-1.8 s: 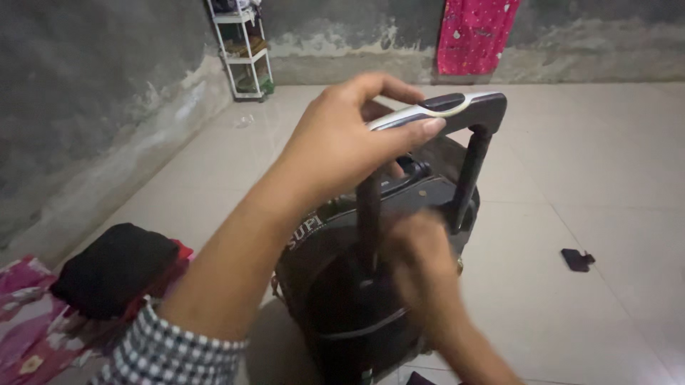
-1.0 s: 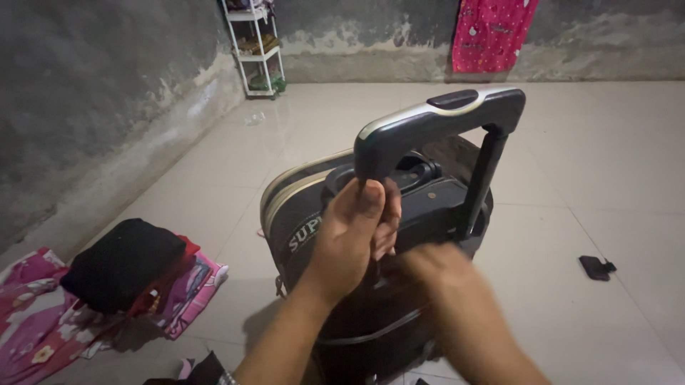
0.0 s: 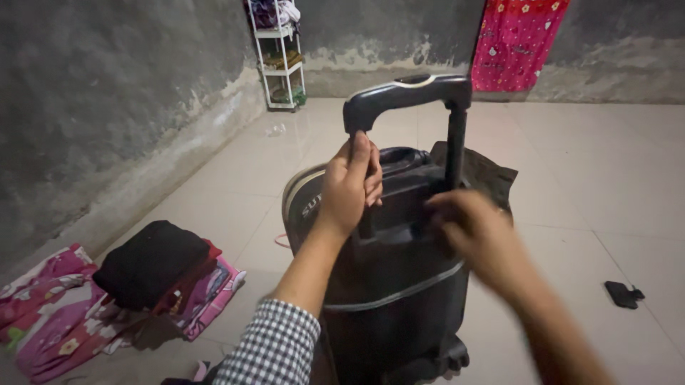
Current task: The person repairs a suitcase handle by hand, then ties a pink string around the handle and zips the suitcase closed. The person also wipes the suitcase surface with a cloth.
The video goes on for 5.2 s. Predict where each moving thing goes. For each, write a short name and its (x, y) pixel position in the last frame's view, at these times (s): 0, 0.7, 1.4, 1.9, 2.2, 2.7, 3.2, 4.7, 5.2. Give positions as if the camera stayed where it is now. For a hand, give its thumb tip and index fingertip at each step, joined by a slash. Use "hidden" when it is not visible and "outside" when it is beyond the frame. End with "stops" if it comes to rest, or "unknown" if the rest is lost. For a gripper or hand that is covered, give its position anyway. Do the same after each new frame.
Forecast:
black wheeled suitcase: (380, 257) (379, 261) (383, 259) (383, 260) (384, 249) (392, 225) (392, 226) (415, 271) (394, 284)
small dark wiping cloth: (441, 219) (420, 271) (371, 287) (451, 284) (523, 174) (478, 190) (477, 184) (448, 292) (398, 342)
left hand: (360, 136)/(375, 164) (359, 137)/(375, 164) (364, 138)/(380, 166) (349, 136)/(367, 165) (363, 141)/(378, 170) (414, 189)/(423, 214) (411, 189)/(418, 220) (341, 150)/(359, 180) (350, 149)/(364, 173)
right hand: (438, 231)/(429, 209) (414, 272)/(411, 255) (387, 284)/(375, 260) (455, 297)/(438, 275) (515, 188)/(514, 158) (486, 189)/(465, 189) (478, 186)/(462, 182) (432, 288)/(435, 276) (414, 352)/(397, 329)

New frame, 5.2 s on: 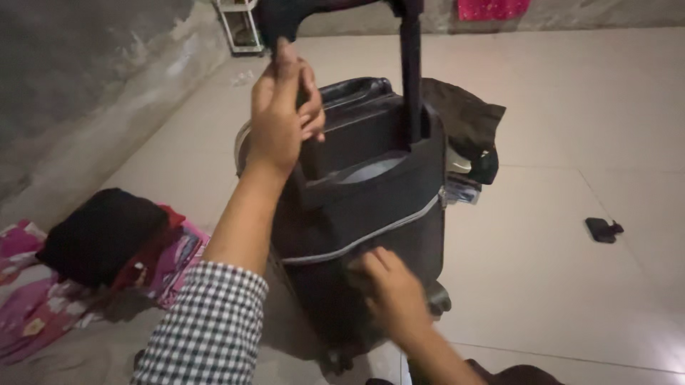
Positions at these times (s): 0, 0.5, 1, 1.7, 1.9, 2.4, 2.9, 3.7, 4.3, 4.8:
black wheeled suitcase: (348, 214) (352, 225) (342, 211) (344, 223) (343, 223) (344, 221) (354, 213) (357, 217) (365, 214) (355, 224)
small dark wiping cloth: (362, 276) (363, 320) (328, 282) (334, 327) (381, 290) (437, 299) (454, 286) (457, 241) (476, 235) (445, 297)
left hand: (281, 48)/(309, 86) (289, 39)/(313, 77) (295, 39)/(319, 77) (293, 36)/(316, 78) (289, 38)/(314, 77) (283, 34)/(312, 75) (287, 34)/(314, 79) (274, 40)/(302, 85) (274, 46)/(303, 91) (265, 41)/(296, 83)
right hand: (378, 285)/(361, 264) (378, 324)/(352, 303) (342, 301)/(324, 284) (345, 332)/(327, 329) (395, 294)/(377, 280) (436, 291)/(430, 289) (451, 272)/(448, 275) (438, 236)/(447, 234) (462, 224)/(478, 226) (444, 283)/(450, 280)

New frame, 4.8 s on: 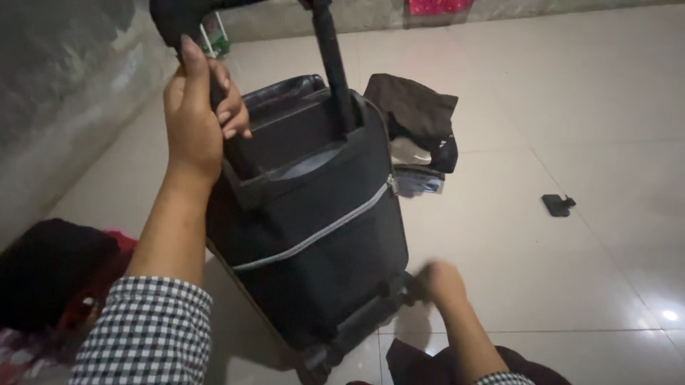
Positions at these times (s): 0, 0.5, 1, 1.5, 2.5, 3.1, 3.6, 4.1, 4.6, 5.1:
black wheeled suitcase: (305, 219) (312, 218) (312, 215) (314, 219) (313, 215) (313, 216) (319, 214) (328, 211) (316, 212) (294, 219)
small dark wiping cloth: (420, 283) (408, 261) (387, 305) (416, 287) (420, 277) (449, 309) (334, 349) (372, 383) (330, 363) (334, 356)
left hand: (179, 42)/(224, 83) (184, 36)/(223, 75) (196, 38)/(235, 76) (210, 42)/(242, 76) (215, 44)/(244, 75) (227, 44)/(251, 72) (252, 59)/(262, 84) (274, 72)/(275, 82) (233, 44)/(252, 74) (233, 46)/(265, 81)
right hand: (417, 270)/(423, 267) (416, 275)/(414, 265) (377, 303)/(385, 300) (415, 276)/(420, 271) (419, 273)/(421, 265) (444, 297)/(450, 297) (356, 354)/(343, 343) outside/(367, 381) (333, 373)/(330, 378) (338, 376)/(332, 372)

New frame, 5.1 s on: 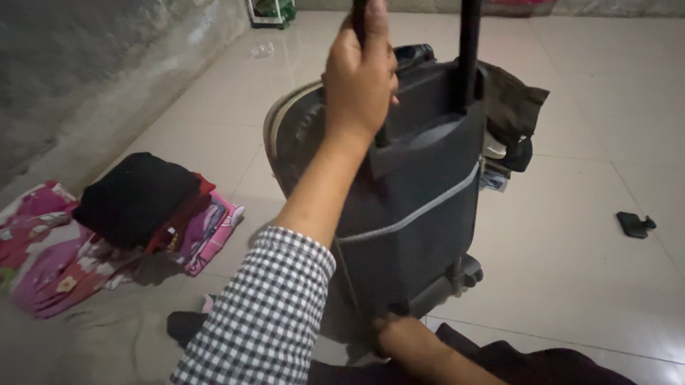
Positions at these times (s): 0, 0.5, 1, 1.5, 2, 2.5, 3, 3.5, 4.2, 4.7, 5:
black wheeled suitcase: (391, 192) (384, 192) (374, 161) (391, 154) (381, 142) (374, 141) (378, 115) (380, 107) (389, 94) (384, 124) (373, 98)
small dark wiping cloth: (381, 332) (363, 319) (374, 265) (437, 142) (439, 163) (408, 248) (491, 200) (465, 63) (606, 74) (464, 99) (531, 156)
left hand: (378, 7)/(389, 48) (388, 16)/(402, 64) (406, 38)/(416, 72) (410, 39)/(416, 86) (427, 57)/(427, 95) (431, 62)/(447, 87) (392, 41)/(430, 59) (412, 35)/(478, 69) (415, 44)/(471, 95) (411, 94)/(464, 105) (437, 63)/(500, 81)
right hand: (384, 350)/(377, 346) (366, 317)/(348, 309) (387, 257)/(373, 241) (450, 170)/(422, 149) (439, 174)/(429, 154) (414, 250)/(405, 230) (505, 180)/(488, 163) (484, 48)/(485, 7) (576, 46)/outside (456, 96)/(456, 60) (528, 138)/(519, 139)

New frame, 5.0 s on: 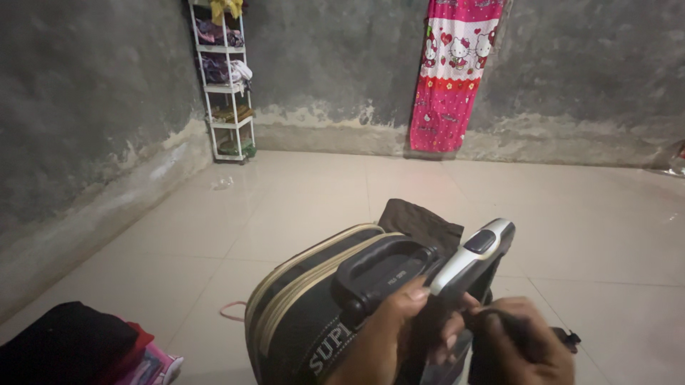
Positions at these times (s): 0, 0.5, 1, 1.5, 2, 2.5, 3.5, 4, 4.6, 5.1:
black wheeled suitcase: (364, 315) (371, 313) (367, 319) (375, 306) (387, 300) (405, 323) (374, 339) (368, 341) (367, 348) (360, 346)
small dark wiping cloth: (501, 340) (464, 376) (470, 376) (476, 376) (535, 249) (480, 356) (538, 313) (459, 284) (391, 260) (388, 240)
left hand: (418, 292)/(468, 301) (420, 301)/(451, 324) (419, 301)/(451, 312) (434, 300)/(443, 289) (419, 315)/(422, 272) (351, 289)/(349, 257) (342, 351)/(306, 314) (341, 344)/(323, 318) (382, 321)/(358, 273) (376, 314)/(353, 272)
right hand: (494, 322)/(486, 322) (457, 373)/(450, 371) (450, 377)/(444, 375) (465, 367)/(466, 358) (517, 243)/(527, 224) (481, 366)/(488, 339) (525, 305)/(541, 289) outside/(434, 370) (400, 239)/(398, 232) (398, 219)/(400, 216)

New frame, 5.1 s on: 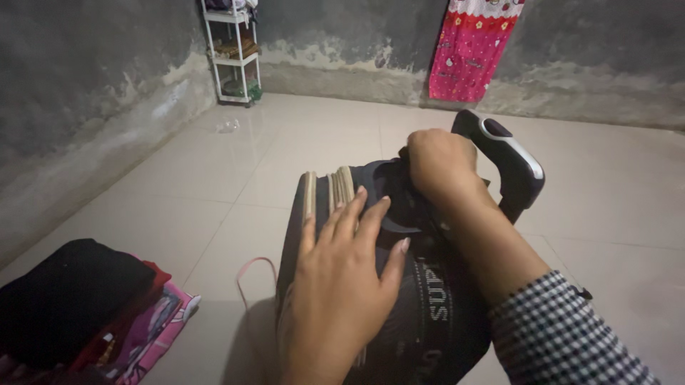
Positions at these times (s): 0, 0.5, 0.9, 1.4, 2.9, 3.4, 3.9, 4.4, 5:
black wheeled suitcase: (385, 273) (386, 278) (387, 279) (390, 278) (386, 271) (391, 275) (387, 268) (397, 264) (387, 264)
small dark wiping cloth: (407, 176) (429, 191) (469, 259) (433, 200) (412, 175) (481, 291) (456, 300) (493, 256) (383, 176)
left hand: (404, 242)/(379, 200) (406, 243)/(379, 201) (405, 243)/(378, 201) (405, 243)/(381, 202) (401, 239)/(379, 200) (403, 240)/(372, 196) (470, 227)/(419, 179) (377, 210)/(364, 182) (368, 226)/(353, 196)
right hand: (421, 155)/(422, 152) (438, 202)/(419, 184) (498, 293)/(458, 262) (455, 224)/(448, 217) (426, 182)/(425, 177) (503, 303)/(459, 272) (474, 315)/(456, 276) (520, 284)/(487, 243) (400, 170)/(398, 168)

